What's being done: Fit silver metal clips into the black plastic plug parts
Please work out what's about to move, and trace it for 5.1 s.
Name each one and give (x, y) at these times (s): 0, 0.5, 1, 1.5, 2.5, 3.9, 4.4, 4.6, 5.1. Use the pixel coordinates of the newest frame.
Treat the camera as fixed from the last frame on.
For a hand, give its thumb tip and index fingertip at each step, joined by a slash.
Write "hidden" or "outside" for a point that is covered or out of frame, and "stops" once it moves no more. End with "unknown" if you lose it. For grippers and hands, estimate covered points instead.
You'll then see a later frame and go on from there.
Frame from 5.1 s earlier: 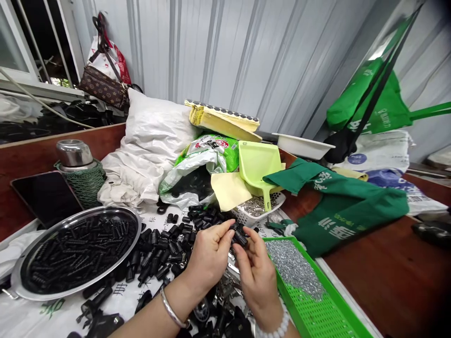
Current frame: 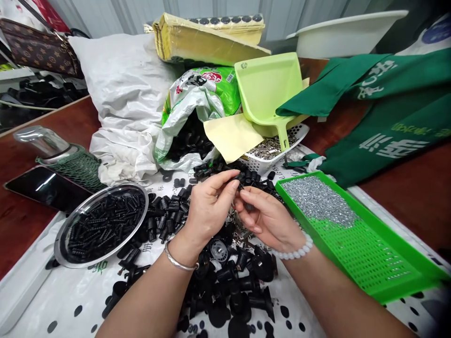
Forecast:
black plastic plug with round cap: (238, 185) (245, 182) (241, 197) (212, 217) (163, 240) (187, 255) (191, 248) (191, 252) (184, 262)
black plastic plug sleeve: hidden hidden hidden hidden (236, 227) (208, 246) (202, 245) (198, 251) (188, 263)
left hand: (236, 183)/(238, 172) (239, 188)/(248, 174) (243, 212)/(237, 178) (211, 223)/(205, 208) (164, 244)/(165, 231) (186, 256)/(185, 251) (186, 253)/(188, 244) (183, 252)/(183, 250) (171, 258)/(180, 275)
right hand: (241, 192)/(243, 201) (250, 191)/(253, 200) (250, 208)/(246, 210) (222, 227)/(225, 229) (220, 229)/(218, 225) (216, 254)/(200, 238) (206, 249)/(195, 240) (202, 255)/(191, 246) (193, 272)/(184, 257)

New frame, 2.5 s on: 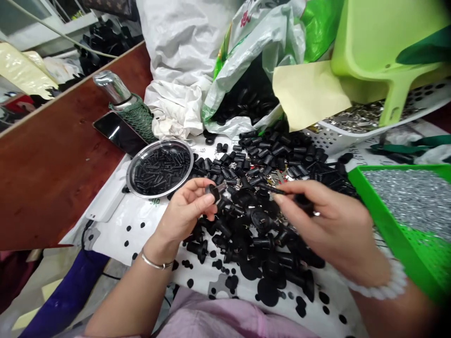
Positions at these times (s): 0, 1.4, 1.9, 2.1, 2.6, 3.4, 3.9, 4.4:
black plastic plug with round cap: (213, 193) (237, 213) (241, 208) (242, 211) (234, 218) (227, 247) (216, 244) (159, 237)
black plastic plug sleeve: (302, 201) (263, 211) (254, 208) (251, 212) (238, 220) (231, 247) (219, 242) hidden
left hand: (215, 196)/(213, 186) (236, 214)/(234, 208) (235, 211)/(237, 204) (232, 209)/(231, 207) (220, 211)/(227, 227) (217, 239)/(221, 249) (222, 256)/(224, 232) (164, 243)/(163, 228)
right hand: (279, 198)/(275, 193) (271, 221)/(255, 201) (258, 214)/(248, 202) (254, 218)/(244, 206) (247, 229)/(235, 213) (232, 239)/(234, 260) (227, 248)/(215, 246) (196, 204)/(190, 202)

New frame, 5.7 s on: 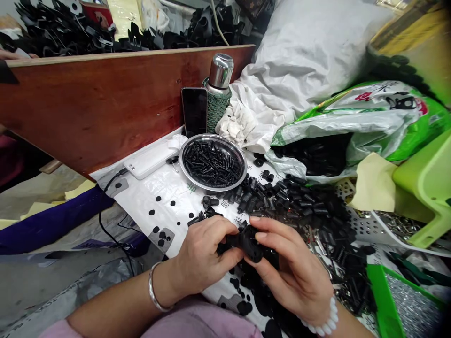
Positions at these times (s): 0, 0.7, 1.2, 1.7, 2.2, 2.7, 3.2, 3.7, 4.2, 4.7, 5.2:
black plastic plug with round cap: (247, 242) (251, 245) (257, 248) (262, 259) (267, 245) (271, 251) (269, 264) (261, 241) (216, 210) (253, 244) (258, 255)
left hand: (240, 243)/(236, 238) (241, 248)/(253, 234) (249, 252)/(254, 241) (256, 258)/(259, 251) (259, 247)/(263, 237) (265, 250)/(266, 248) (259, 265)/(263, 259) (250, 243)/(260, 235) (216, 220)/(219, 215) (249, 248)/(253, 235) (255, 264)/(250, 257)
right hand: (259, 253)/(257, 238) (272, 257)/(258, 245) (273, 268)/(263, 237) (273, 273)/(264, 240) (270, 269)/(272, 225) (277, 262)/(272, 231) (274, 278)/(267, 251) (254, 243)/(260, 255) (281, 241)/(274, 226) (265, 254)/(256, 231) (266, 264)/(255, 238)

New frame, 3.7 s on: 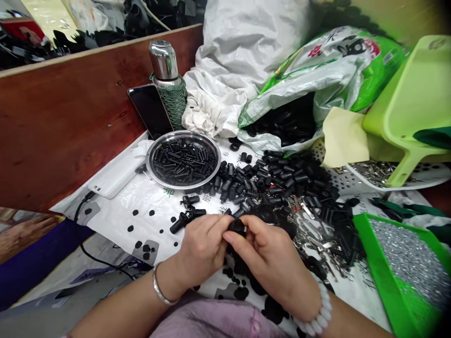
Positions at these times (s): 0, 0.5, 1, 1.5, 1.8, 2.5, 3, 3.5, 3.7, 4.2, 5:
black plastic plug with round cap: (237, 228) (189, 210) (228, 233) (236, 243) (235, 255) (238, 241) (227, 222) hidden hidden hidden hidden
left hand: (227, 232)/(236, 221) (190, 219)/(192, 214) (226, 238)/(228, 224) (233, 252)/(231, 245) (236, 266)/(234, 265) (233, 247)/(234, 236) (222, 227)/(225, 212) (229, 210)/(230, 199) (230, 206)/(226, 199) (224, 207)/(221, 197) (251, 212)/(243, 204)
right hand: (228, 232)/(238, 241) (254, 222)/(248, 209) (240, 240)/(226, 220) (244, 249)/(229, 227) (249, 264)/(229, 237) (242, 251)/(231, 230) (277, 224)/(271, 198) (326, 220)/(317, 207) (291, 209)/(281, 202) (263, 208)/(263, 211) (323, 226)/(318, 232)

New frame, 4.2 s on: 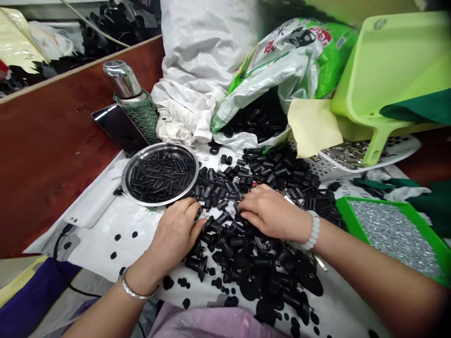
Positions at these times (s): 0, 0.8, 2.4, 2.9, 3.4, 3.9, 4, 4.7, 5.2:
silver metal clip: hidden (294, 205) hidden hidden (319, 239) (310, 245) (307, 251) (282, 258) (262, 251)
round black plastic plug cap: hidden hidden hidden hidden (252, 158) (287, 232) (286, 235) (277, 246) (270, 251)
left hand: (203, 217)/(201, 206) (226, 219)/(221, 211) (218, 149)/(215, 142) (259, 135)/(256, 129) (254, 158)/(250, 159) (294, 234)/(282, 223) (292, 240)/(285, 226) (272, 248)/(272, 236) (271, 261)/(273, 236)
right hand: (242, 211)/(243, 214) (306, 217)/(302, 224) unknown

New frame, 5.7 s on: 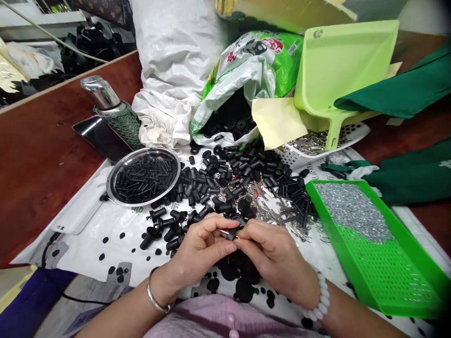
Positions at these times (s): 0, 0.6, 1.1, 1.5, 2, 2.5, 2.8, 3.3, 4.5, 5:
silver metal clip: (228, 234) (229, 227) (253, 215) (257, 215) (242, 238) (227, 248) (222, 246) hidden (228, 225) hidden
round black plastic plug cap: (232, 234) (234, 236) (258, 221) (262, 220) (252, 245) (236, 255) (232, 252) (225, 232) (221, 226) (204, 236)
black plastic plug sleeve: hidden hidden hidden (189, 187) (218, 231) (215, 243) (210, 243) (212, 231) (214, 228) (198, 236)
left hand: (237, 246)/(240, 227) (216, 238)/(224, 213) (185, 193)/(184, 189) (186, 190)/(188, 186) (215, 236)/(224, 227) (211, 249)/(222, 238) (210, 251)/(223, 239) (211, 237)/(222, 229) (211, 222)/(221, 225) (190, 233)/(201, 226)
right hand: (240, 237)/(244, 254) (245, 235)/(244, 244) (264, 224)/(265, 227) (270, 222)/(268, 226) (265, 246)/(259, 249) (256, 258)/(245, 262) (251, 258)/(234, 257) (232, 237)/(229, 238) (224, 231)/(216, 216) (201, 232)/(196, 251)

